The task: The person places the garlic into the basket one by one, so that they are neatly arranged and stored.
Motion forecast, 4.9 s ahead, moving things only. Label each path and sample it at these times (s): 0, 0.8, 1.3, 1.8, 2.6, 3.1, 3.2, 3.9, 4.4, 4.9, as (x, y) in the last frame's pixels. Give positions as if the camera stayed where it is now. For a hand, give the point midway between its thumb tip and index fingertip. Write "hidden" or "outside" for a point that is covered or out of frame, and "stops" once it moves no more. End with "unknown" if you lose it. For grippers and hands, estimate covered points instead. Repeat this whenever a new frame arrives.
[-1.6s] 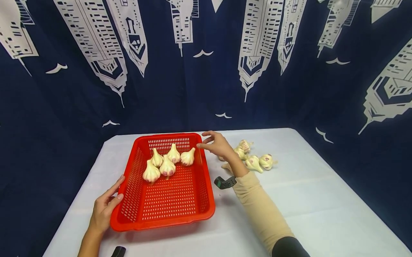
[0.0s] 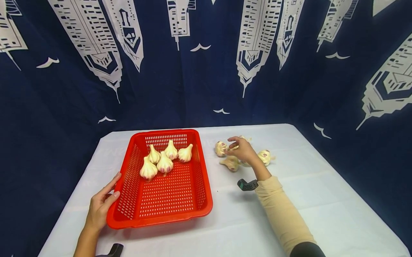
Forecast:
white garlic bulb: (232, 163) (232, 163) (231, 164) (230, 161) (223, 148) (219, 143) (219, 143) (209, 139) (197, 135) (181, 133)
right hand: (231, 147) (233, 155) (232, 159) (232, 155) (227, 146) (224, 142) (223, 142) (214, 139) (202, 136) (187, 134)

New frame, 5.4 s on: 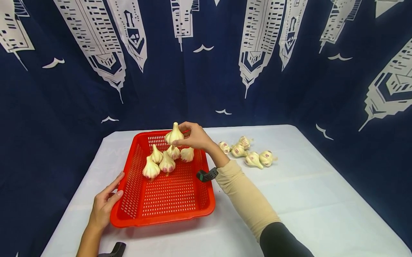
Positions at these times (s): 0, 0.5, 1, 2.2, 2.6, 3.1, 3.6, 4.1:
white garlic bulb: (174, 136) (171, 143) (178, 154) (181, 165) stops
right hand: (179, 138) (176, 144) (182, 154) (184, 158) (185, 156) (192, 150) (207, 149) (223, 151)

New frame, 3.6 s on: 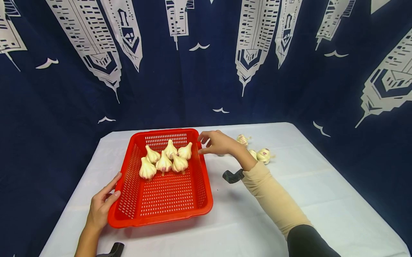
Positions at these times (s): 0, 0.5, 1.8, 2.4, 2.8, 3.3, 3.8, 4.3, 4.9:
white garlic bulb: (252, 155) (252, 155) (252, 155) (251, 157) (251, 157) (251, 161) (250, 162) (249, 161) (243, 154)
right hand: (204, 148) (220, 150) (252, 153) (252, 152) (251, 154) (253, 157) (251, 160) (250, 158) (245, 153)

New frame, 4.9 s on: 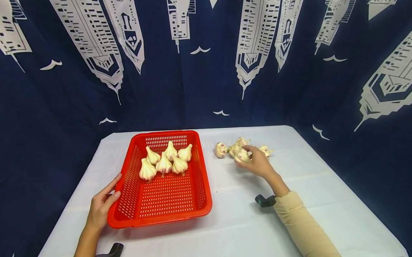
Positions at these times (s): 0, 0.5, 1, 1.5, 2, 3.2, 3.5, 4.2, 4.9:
white garlic bulb: (242, 156) (235, 156) (227, 154) (218, 148) (205, 147) (165, 146) (155, 156) (143, 171) (144, 182)
right hand: (244, 155) (235, 157) (227, 155) (218, 150) (206, 147) (171, 149) (161, 157) (149, 172) (150, 182)

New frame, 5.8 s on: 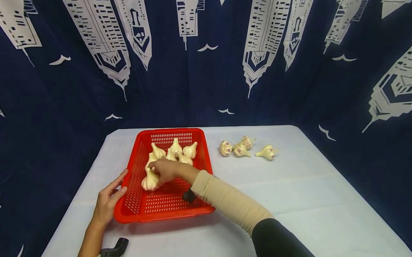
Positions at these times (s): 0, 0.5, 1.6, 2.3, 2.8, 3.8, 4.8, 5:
right hand: (155, 179) (154, 173) (180, 149) (216, 146) (239, 146) (266, 142) (272, 150) (272, 151)

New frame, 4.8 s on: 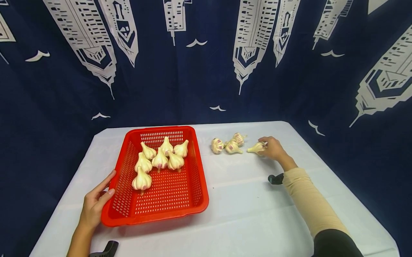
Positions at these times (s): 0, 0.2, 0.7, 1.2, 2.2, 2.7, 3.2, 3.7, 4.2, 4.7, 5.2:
white garlic bulb: (260, 148) (259, 148) (259, 147) (255, 141) (239, 135) (230, 135) (223, 136) (212, 136) (200, 137) (187, 136) (172, 140)
right hand: (263, 147) (263, 148) (264, 146) (260, 141) (243, 134) (234, 132) (226, 134) (215, 136) (204, 137) (192, 136) (177, 140)

